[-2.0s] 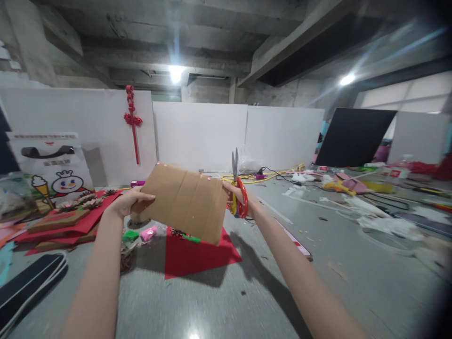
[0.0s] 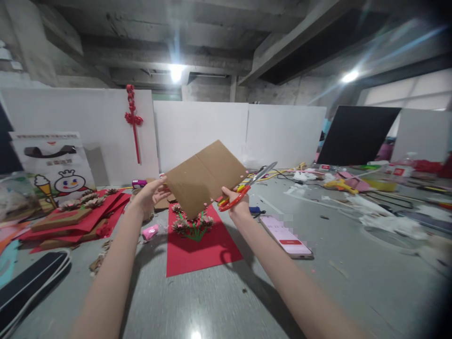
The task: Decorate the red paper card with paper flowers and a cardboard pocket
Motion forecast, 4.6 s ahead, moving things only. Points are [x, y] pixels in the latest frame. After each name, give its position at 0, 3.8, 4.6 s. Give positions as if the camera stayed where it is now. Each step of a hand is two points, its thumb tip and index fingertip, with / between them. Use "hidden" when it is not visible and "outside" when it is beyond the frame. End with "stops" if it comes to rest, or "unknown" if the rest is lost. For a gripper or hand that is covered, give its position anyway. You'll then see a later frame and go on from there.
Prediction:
brown cardboard sheet: [205, 176] [205, 171] [212, 169]
left hand: [169, 181]/[172, 181] [179, 222]/[177, 224] [191, 198]/[193, 194]

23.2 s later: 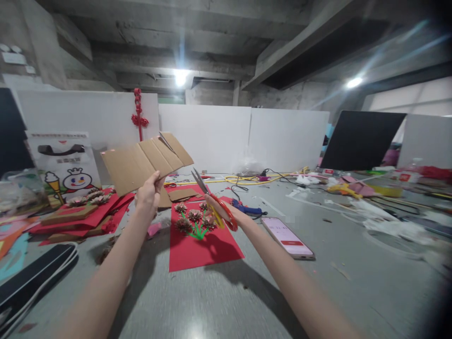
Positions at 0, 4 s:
brown cardboard sheet: [147, 163] [205, 174]
red and yellow scissors: [214, 201] [249, 185]
left hand: [160, 173]/[158, 171] [191, 192]/[192, 191]
right hand: [202, 198]/[205, 209] [223, 182]/[234, 187]

